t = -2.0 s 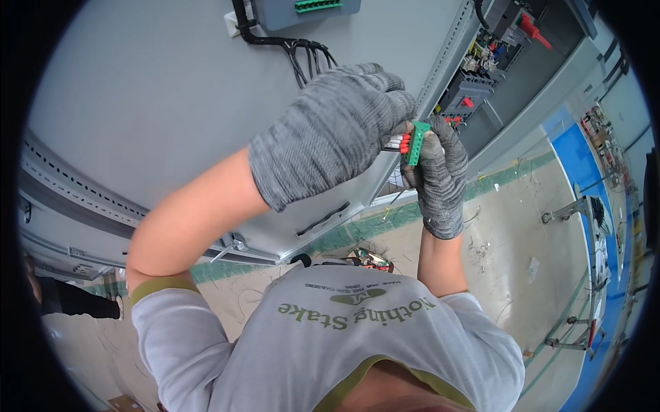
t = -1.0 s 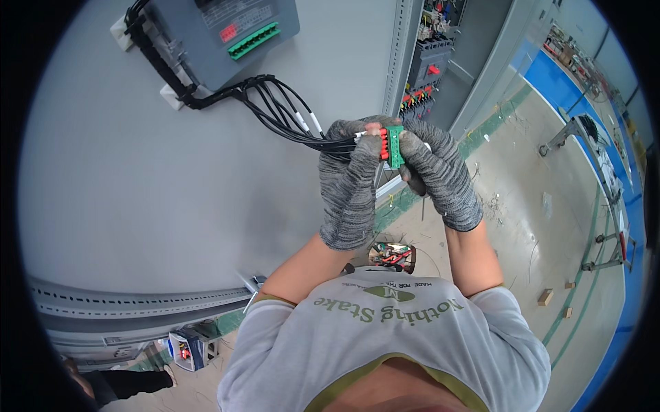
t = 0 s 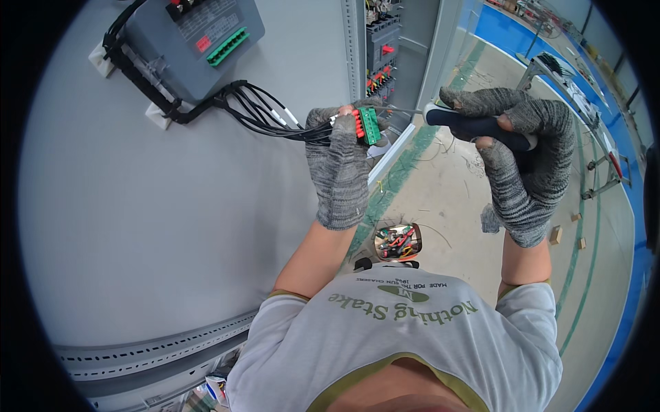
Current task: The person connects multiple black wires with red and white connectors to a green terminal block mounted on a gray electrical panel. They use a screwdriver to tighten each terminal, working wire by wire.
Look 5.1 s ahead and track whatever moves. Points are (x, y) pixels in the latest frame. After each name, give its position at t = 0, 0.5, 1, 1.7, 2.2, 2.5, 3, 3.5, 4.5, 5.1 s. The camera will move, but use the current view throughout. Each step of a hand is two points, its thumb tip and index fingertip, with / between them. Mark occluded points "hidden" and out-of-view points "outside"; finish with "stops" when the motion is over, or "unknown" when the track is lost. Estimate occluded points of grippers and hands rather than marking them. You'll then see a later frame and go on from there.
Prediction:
green terminal block plug: (369, 126) (367, 127) (366, 126) (368, 124) (369, 123) (370, 124) (373, 127) (369, 129) (366, 118) (356, 120)
screwdriver with dark blue and white handle: (454, 118) (447, 135) (403, 121) (398, 118) (411, 118) (419, 118) (420, 122) (428, 121) (410, 125) (384, 118)
right hand: (477, 143)/(505, 118) (481, 157)/(475, 145) (466, 158)/(440, 114) (444, 161)/(410, 109) (436, 149)/(404, 94) (440, 148)/(408, 94) (455, 148)/(424, 95) (439, 144)/(459, 119) (442, 165)/(429, 129) (447, 148)/(409, 113)

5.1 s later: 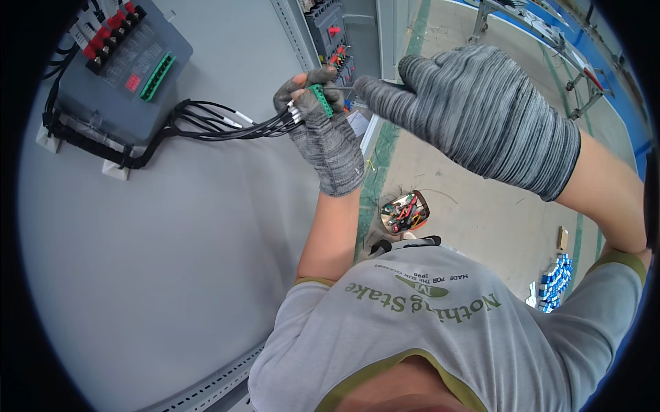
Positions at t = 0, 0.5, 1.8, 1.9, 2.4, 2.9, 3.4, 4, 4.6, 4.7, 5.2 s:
green terminal block plug: (322, 101) hidden (307, 48) (305, 40) (283, 66) (289, 16) (266, 88) (264, 62) (281, 42) (269, 26) (269, 21)
screwdriver with dark blue and white handle: (349, 89) (366, 88) (354, 21) (365, 28) (333, 53) (318, 46) (300, 37) (289, 54) (359, 59) (384, 48) (396, 34)
bundle of black wires with red and white ends: (253, 130) (261, 119) (243, 93) (238, 93) (224, 91) (239, 64) (228, 46) (250, 99) (210, 88) (205, 87) (191, 95)
left hand: (300, 92)/(309, 79) (319, 73)/(328, 77) (278, 93)/(265, 95) (278, 86)/(267, 93) (275, 95)/(257, 100) (340, 30)/outside (326, 66)/(265, 59) (303, 71)/(251, 71) (318, 32)/(292, 35) outside/(278, 17) outside/(285, 10)
right hand: (425, 102)/(374, 76) (410, 109)/(377, 79) (337, 32)/(309, 32) (349, 46)/(318, 36) (320, 84)/(293, 51) (283, 65)/(262, 45) (286, 83)/(250, 62) (276, 85)/(255, 86) (384, 70)/(357, 44) (404, 64)/(382, 33) (415, 46)/(390, 20)

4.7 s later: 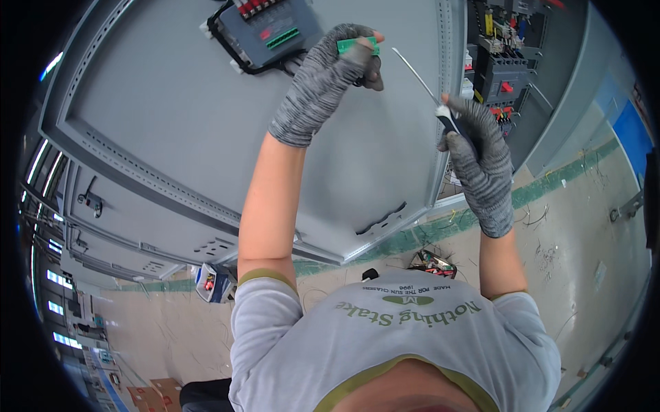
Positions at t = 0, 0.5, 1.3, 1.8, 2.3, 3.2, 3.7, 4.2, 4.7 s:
green terminal block plug: (357, 47) (362, 43) (362, 43) (375, 48) (379, 42) (364, 40) (377, 36) (380, 41) (373, 41)
screwdriver with dark blue and white handle: (443, 112) (435, 102) (423, 93) (402, 82) (431, 107) (412, 105) (425, 96) (423, 96) (411, 87)
left hand: (368, 35)/(381, 41) (355, 19)/(385, 40) (351, 11)/(385, 39) (361, 9)/(393, 47) (373, 9)/(396, 40) outside/(390, 33) (376, 7)/(402, 38) (373, 8)/(398, 37) (366, 5)/(394, 37)
right hand: (452, 137)/(451, 99) (447, 122)/(436, 88) (448, 130)/(419, 84) (447, 140)/(415, 88) (441, 121)/(434, 96) (427, 133)/(411, 95) (438, 125)/(419, 76) (439, 118)/(424, 85) (427, 115)/(409, 72)

